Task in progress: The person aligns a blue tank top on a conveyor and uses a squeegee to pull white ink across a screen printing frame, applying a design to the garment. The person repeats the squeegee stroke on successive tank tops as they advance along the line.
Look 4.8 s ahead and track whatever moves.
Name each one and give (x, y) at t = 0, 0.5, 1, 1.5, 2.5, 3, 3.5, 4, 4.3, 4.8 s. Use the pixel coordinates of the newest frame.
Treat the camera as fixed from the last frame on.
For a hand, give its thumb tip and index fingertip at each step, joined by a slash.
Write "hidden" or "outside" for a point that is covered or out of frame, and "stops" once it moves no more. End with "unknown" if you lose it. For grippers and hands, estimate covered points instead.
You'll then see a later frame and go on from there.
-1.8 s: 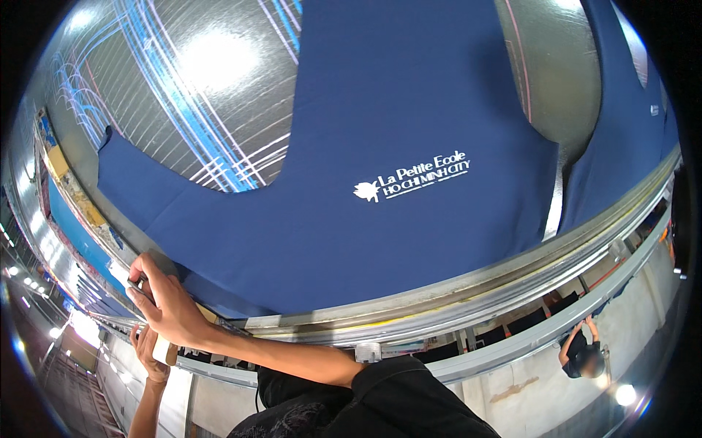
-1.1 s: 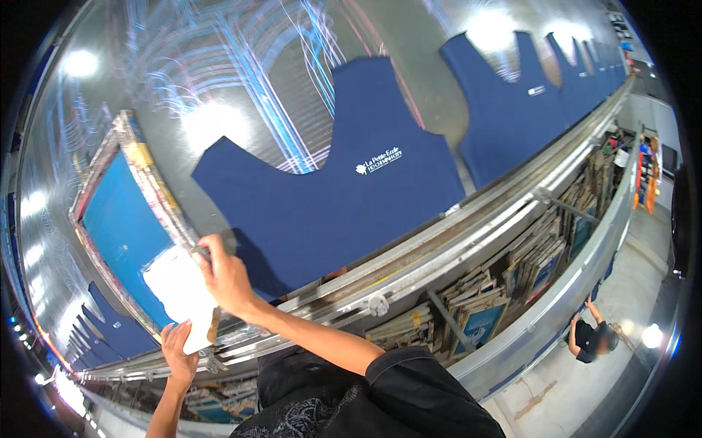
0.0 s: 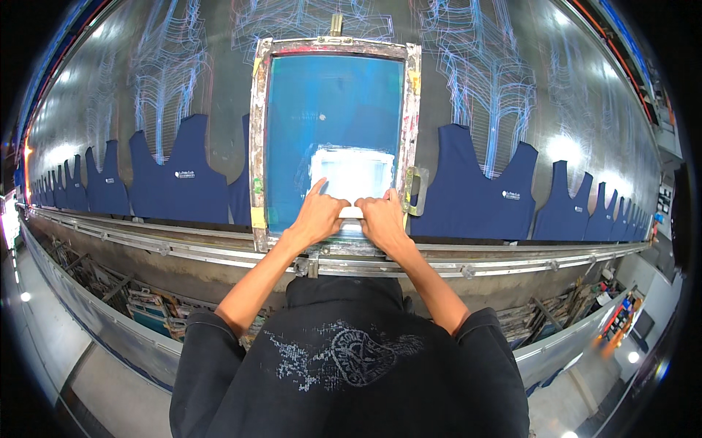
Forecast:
screen printing frame with blue mesh: (335, 137) (335, 137) (335, 137) (335, 147) (181, 145) (178, 146) (178, 146) (178, 146) (178, 146) (152, 153)
wooden-handled squeegee: (351, 211) (350, 204) (350, 218) (348, 229) (195, 204) (189, 197) (188, 203) (190, 208) (191, 163) (165, 222)
left hand: (337, 213)/(347, 206) (335, 210)/(345, 202) (336, 220)/(346, 206) (327, 232)/(342, 212) (184, 209)/(191, 201) (185, 202)/(189, 197) (183, 209)/(187, 205) (182, 212)/(188, 210) (179, 173)/(186, 164) (157, 226)/(161, 212)
right hand: (368, 213)/(360, 211) (367, 206)/(359, 201) (355, 227)/(357, 210) (430, 160)/(428, 176) (227, 148)/(241, 145) (197, 202)/(195, 199) (197, 208)/(193, 205) (199, 213)/(195, 207) (223, 163)/(245, 154) (200, 152)/(200, 167)

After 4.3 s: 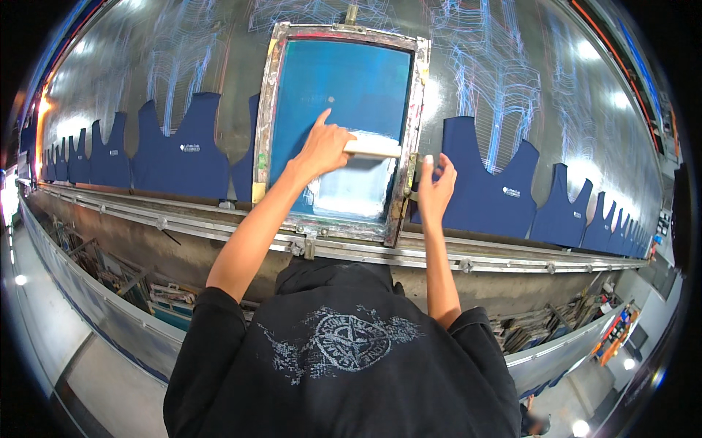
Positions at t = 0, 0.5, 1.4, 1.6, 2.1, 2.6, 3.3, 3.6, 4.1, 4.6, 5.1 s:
screen printing frame with blue mesh: (341, 124) (297, 121) (197, 119) (197, 119) (197, 119) (197, 119) (184, 122) (149, 125) (119, 132) stops
wooden-handled squeegee: (363, 147) (313, 213) (200, 143) (199, 130) (199, 140) (198, 150) (184, 184) (151, 183) (119, 179) (121, 138) (121, 147)
left hand: (342, 155)/(352, 147) (293, 216)/(308, 200) (191, 149)/(195, 145) (193, 135)/(195, 133) (191, 147)/(194, 145) (191, 156)/(196, 155) (173, 186)/(182, 175) (143, 188)/(150, 177) (114, 183)/(118, 176) (117, 144)/(119, 141) (119, 151)/(120, 151)
right hand: (428, 159)/(442, 156) (397, 140)/(394, 156) (198, 120)/(208, 108) (204, 138)/(206, 131) (203, 145)/(203, 143) (205, 154)/(205, 153) (236, 123)/(235, 138) (186, 129)/(185, 139) (144, 133)/(148, 143) (122, 143)/(123, 139) (123, 147)/(121, 148)

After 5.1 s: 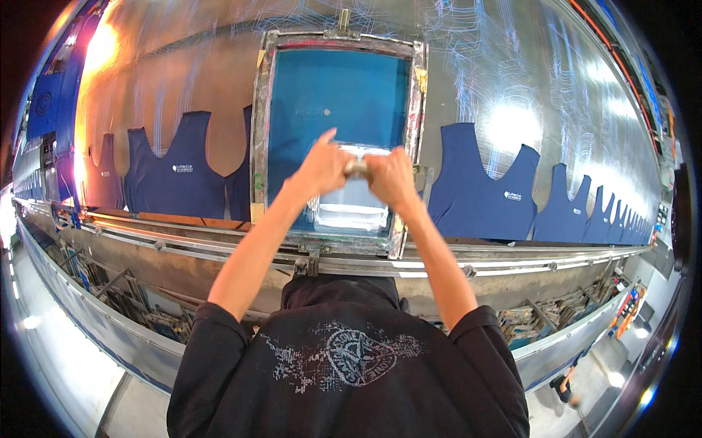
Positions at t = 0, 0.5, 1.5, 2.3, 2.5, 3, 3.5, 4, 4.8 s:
screen printing frame with blue mesh: (339, 135) (339, 135) (330, 145) (337, 123) (305, 150) (229, 293) (217, 360) (207, 350) (158, 340)
wooden-handled squeegee: (356, 168) (353, 180) (349, 258) (357, 253) (358, 275) (329, 330) (300, 366) (283, 366) (212, 338)
left hand: (341, 173)/(345, 174) (338, 186)/(341, 187) (338, 272)/(343, 246) (233, 157)/(254, 152) (208, 207)/(226, 187) (227, 354)/(235, 332) (254, 398)/(254, 383) (235, 392)/(238, 376) (198, 376)/(200, 368)
right hand: (371, 170)/(370, 172) (369, 183)/(366, 185) (448, 148)/(442, 171) (471, 166)/(465, 180) (455, 167)/(452, 179) (286, 253)/(291, 249) (233, 341)/(227, 324) (223, 329)/(217, 309) (154, 316)/(149, 297)

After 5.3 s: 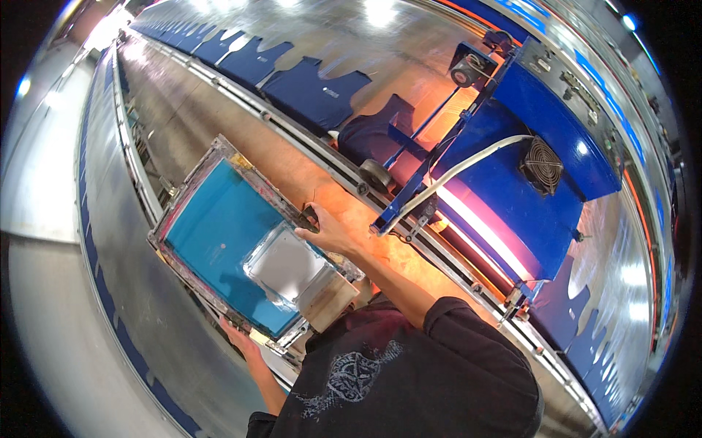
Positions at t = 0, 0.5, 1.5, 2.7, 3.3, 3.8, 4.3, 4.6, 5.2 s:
screen printing frame with blue mesh: (244, 243) (238, 246) (296, 197) (300, 204) stops
wooden-handled squeegee: (329, 302) (317, 307) (293, 315) (290, 317) (298, 305) (316, 245) (310, 255) (318, 225) (316, 230)
left hand: (221, 324)/(222, 315) (210, 316)/(213, 308) (191, 211)/(196, 198) (279, 339)/(292, 314) (289, 300)/(295, 301) (303, 250)/(306, 246) (298, 255)/(299, 256) (304, 231)/(304, 231) (299, 231)/(307, 230)
right hand: (297, 232)/(308, 205) (294, 239)/(308, 213) (383, 242)/(380, 245) (374, 258)/(394, 249) (313, 316)/(308, 307) (328, 253)/(329, 254) (322, 262)/(321, 264) (329, 239)/(328, 241) (381, 247)/(375, 254)

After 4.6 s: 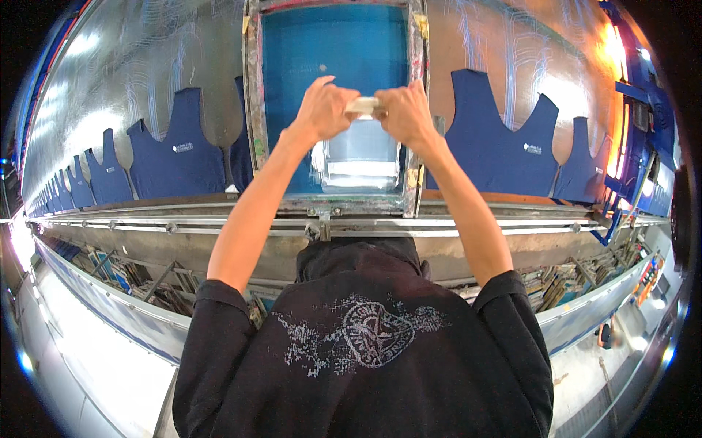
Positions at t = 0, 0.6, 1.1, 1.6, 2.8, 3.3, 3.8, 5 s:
screen printing frame with blue mesh: (336, 93) (336, 93) (277, 100) (180, 123) (175, 123) (175, 123) (184, 123) (104, 152)
wooden-handled squeegee: (365, 106) (364, 113) (302, 187) (194, 190) (186, 163) (189, 182) (183, 167) (107, 157)
left hand: (353, 116)/(353, 116) (347, 119)/(355, 116) (283, 193)/(295, 177) (185, 196)/(190, 182) (184, 170)/(185, 165) (185, 186)/(189, 183) (176, 175)/(179, 163) (109, 161)/(111, 156)
right hand: (381, 116)/(381, 118) (433, 111)/(427, 121) (372, 102)/(372, 116) (235, 116)/(241, 124) (190, 164)/(190, 163) (190, 188)/(191, 180) (223, 113)/(228, 127) (103, 161)/(105, 151)

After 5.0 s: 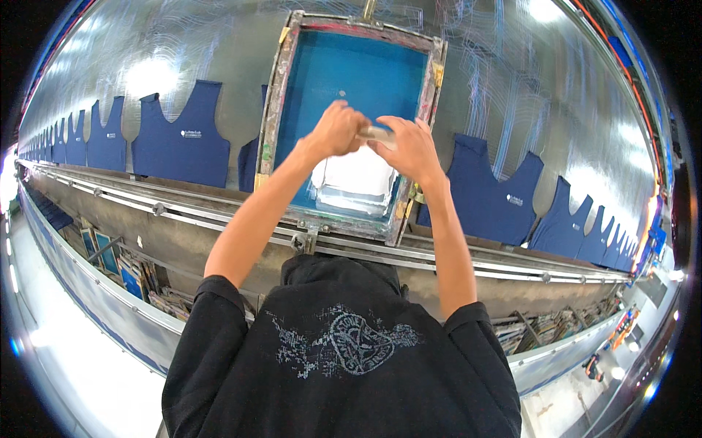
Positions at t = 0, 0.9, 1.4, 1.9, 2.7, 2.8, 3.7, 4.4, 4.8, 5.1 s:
screen printing frame with blue mesh: (351, 118) (351, 118) (351, 118) (347, 122) (201, 104) (196, 103) (185, 102) (185, 102) (193, 105) (157, 105)
wooden-handled squeegee: (371, 134) (371, 150) (361, 178) (353, 217) (200, 167) (203, 160) (196, 146) (197, 150) (189, 154) (157, 167)
left hand: (361, 139)/(364, 132) (362, 155)/(366, 149) (347, 180)/(352, 173) (330, 214)/(349, 205) (191, 167)/(198, 161) (194, 163)/(200, 157) (191, 147)/(190, 149) (188, 154)/(193, 148) (180, 154)/(187, 147) (151, 169)/(156, 158)
right hand: (379, 139)/(383, 124) (377, 157)/(379, 155) (378, 184)/(393, 164) (446, 150)/(441, 167) (257, 113)/(263, 119) (248, 112)/(259, 111) (201, 149)/(202, 147) (196, 151)/(205, 134) (246, 108)/(247, 124) (202, 107)/(201, 121)

